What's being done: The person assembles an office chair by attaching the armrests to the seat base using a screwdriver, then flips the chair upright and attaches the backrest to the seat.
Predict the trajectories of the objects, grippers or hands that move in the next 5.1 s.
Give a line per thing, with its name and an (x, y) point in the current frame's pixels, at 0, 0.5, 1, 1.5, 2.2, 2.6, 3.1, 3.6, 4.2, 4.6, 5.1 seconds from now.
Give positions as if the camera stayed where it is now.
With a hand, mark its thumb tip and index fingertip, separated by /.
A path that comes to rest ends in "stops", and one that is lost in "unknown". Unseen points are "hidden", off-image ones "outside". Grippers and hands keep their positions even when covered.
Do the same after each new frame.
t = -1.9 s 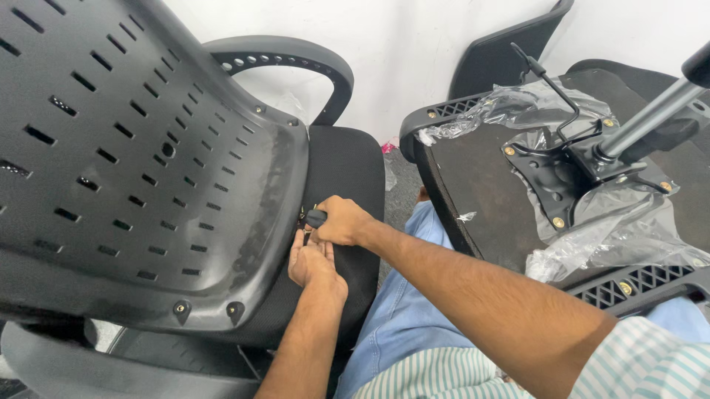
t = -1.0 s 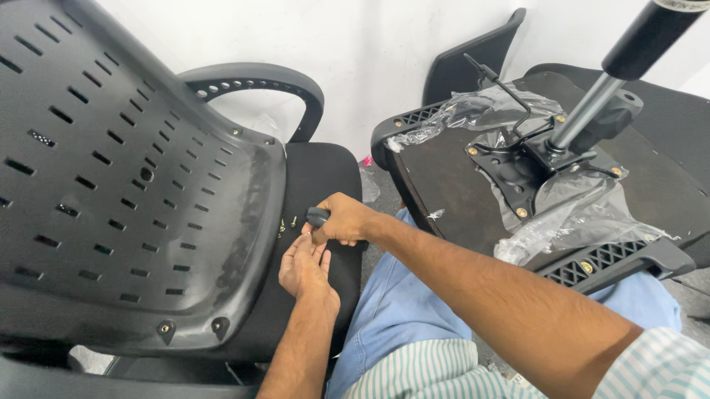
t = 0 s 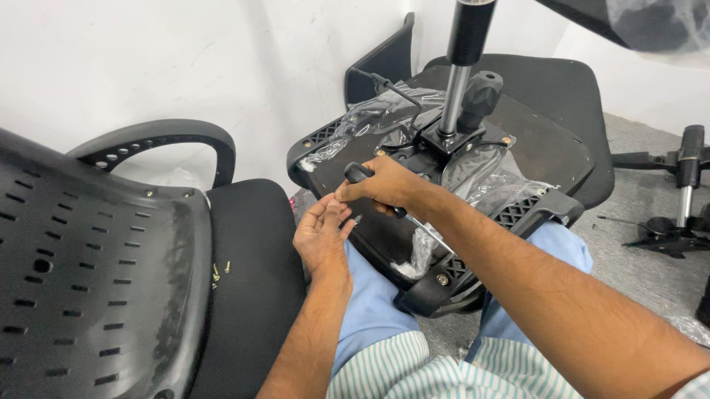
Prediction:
black-handled screwdriver: (395, 209) (458, 207) (514, 213) (565, 209) (605, 220) (596, 211) (586, 203) (586, 207) (589, 211) (563, 176) (554, 175)
brass screw: (336, 199) (409, 180) (467, 185) (522, 172) (572, 177) (557, 174) (546, 172) (547, 173) (550, 178) (553, 181) (551, 184)
left hand: (335, 201)/(337, 196) (398, 188)/(399, 179) (449, 188)/(440, 183) (487, 181)/(490, 174) (526, 212)/(531, 189) (520, 199)/(512, 175) (518, 199)/(510, 174) (519, 199)/(512, 175) (522, 203)/(514, 178) (533, 239)/(511, 179) (502, 241)/(511, 182)
right hand: (341, 194)/(344, 199) (405, 182)/(420, 194) (461, 188)/(459, 184) (502, 179)/(506, 179) (560, 179)/(562, 188) (551, 184)/(548, 184) (536, 178)/(558, 196) (539, 184)/(541, 179) (543, 186)/(543, 187) (547, 190)/(544, 187) (541, 188)/(550, 188)

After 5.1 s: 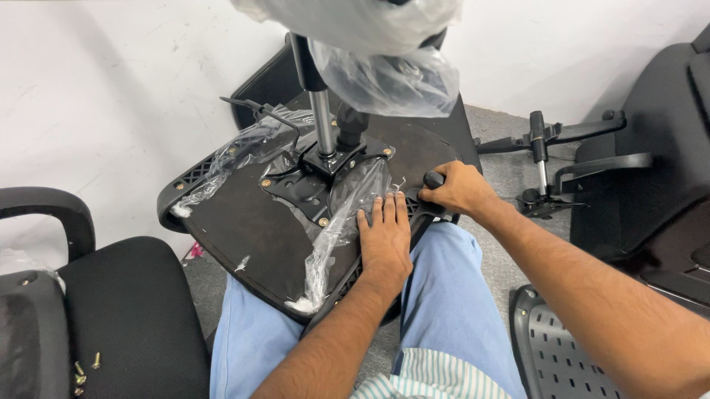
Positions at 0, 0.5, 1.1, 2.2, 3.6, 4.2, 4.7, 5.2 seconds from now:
black-handled screwdriver: (434, 180) (446, 177) (475, 218) (476, 237) (456, 153) (447, 160) (443, 167) (436, 167)
brass screw: (419, 197) (418, 209) (418, 209) (418, 209) (422, 214) stops
left hand: (401, 252)/(397, 193) (390, 255)/(396, 197) (390, 256)/(396, 200) (382, 273)/(394, 214) (424, 224)/(419, 210) stops
right hand: (424, 195)/(433, 192) (430, 191)/(442, 188) (434, 184)/(450, 200) (439, 200)/(456, 214) (468, 150)/(470, 92) (459, 161)/(451, 109) (435, 170)/(456, 124) (442, 165)/(446, 118)

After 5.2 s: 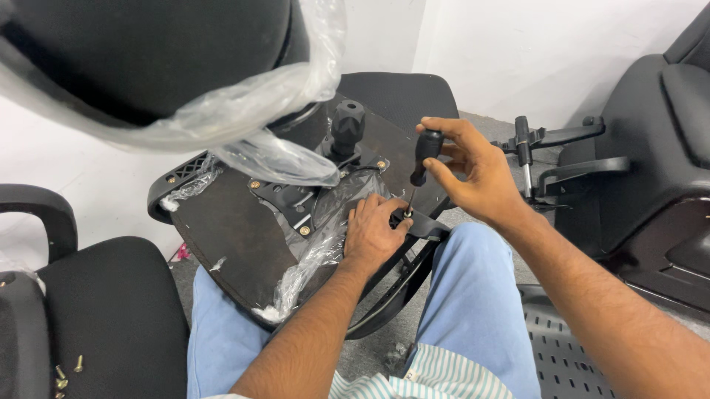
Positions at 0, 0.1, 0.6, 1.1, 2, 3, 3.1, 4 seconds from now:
right hand: (426, 166)/(429, 122) (419, 170)/(423, 129) (412, 170)/(418, 128) (415, 171)/(413, 130) (427, 168)/(426, 126) (418, 174)/(427, 135) (417, 175)/(429, 138) (402, 173)/(418, 135)

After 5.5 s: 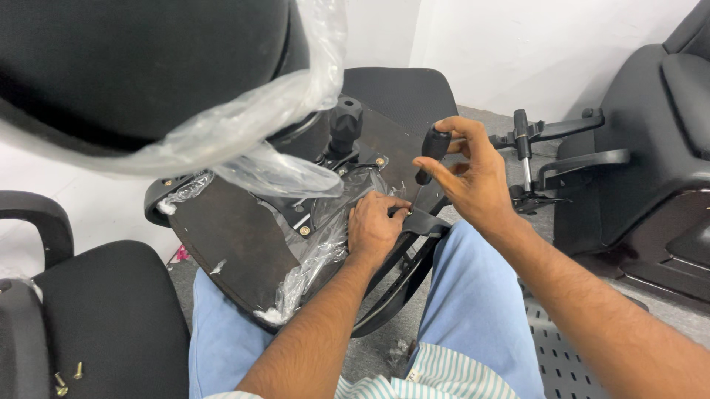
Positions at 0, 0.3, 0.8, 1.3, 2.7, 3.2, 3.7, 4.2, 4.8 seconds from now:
right hand: (418, 164)/(442, 126) (431, 174)/(445, 128) (426, 178)/(437, 132) (421, 174)/(437, 130) (427, 173)/(438, 123) (423, 164)/(456, 121) stops

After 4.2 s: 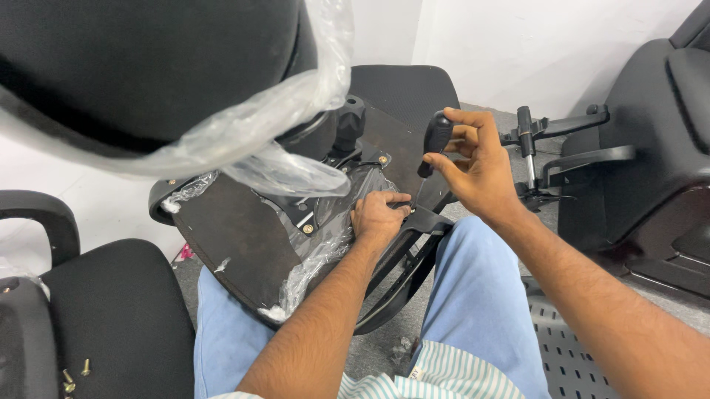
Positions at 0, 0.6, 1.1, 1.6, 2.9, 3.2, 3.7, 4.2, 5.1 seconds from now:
left hand: (411, 209)/(409, 198) (411, 208)/(408, 199) (409, 206)/(410, 197) (411, 209)/(409, 198) (412, 216)/(409, 199) (412, 216)/(409, 199) (411, 217)/(408, 199) (414, 216)/(409, 198) (407, 261)/(400, 198)
right hand: (431, 159)/(450, 116) (431, 160)/(435, 114) (426, 156)/(454, 115) (433, 168)/(438, 118) (412, 160)/(426, 118) (411, 159)/(433, 120) (415, 171)/(434, 125) (419, 171)/(430, 117) (430, 166)/(431, 114)

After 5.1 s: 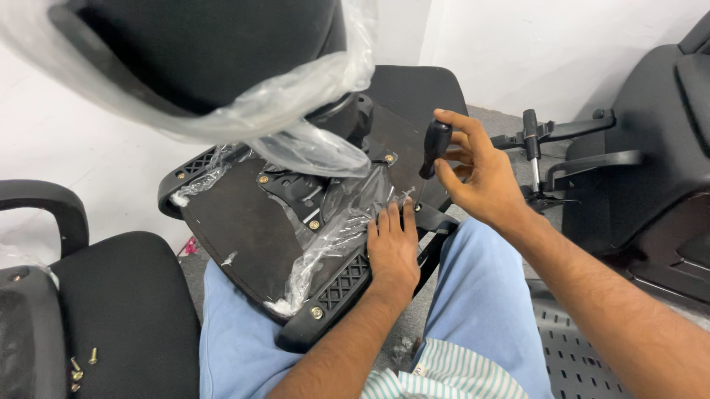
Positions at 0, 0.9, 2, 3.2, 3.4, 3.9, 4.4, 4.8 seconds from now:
left hand: (410, 259)/(405, 196) (397, 260)/(400, 204) (395, 263)/(399, 206) (396, 266)/(400, 203) (395, 270)/(400, 205) (398, 257)/(401, 204) (397, 261)/(401, 204) (398, 267)/(400, 204)
right hand: (437, 163)/(440, 112) (437, 161)/(445, 117) (425, 163)/(439, 120) (424, 170)/(430, 123) (432, 165)/(431, 119) (417, 161)/(445, 112) (428, 163)/(442, 123) (421, 161)/(436, 125)

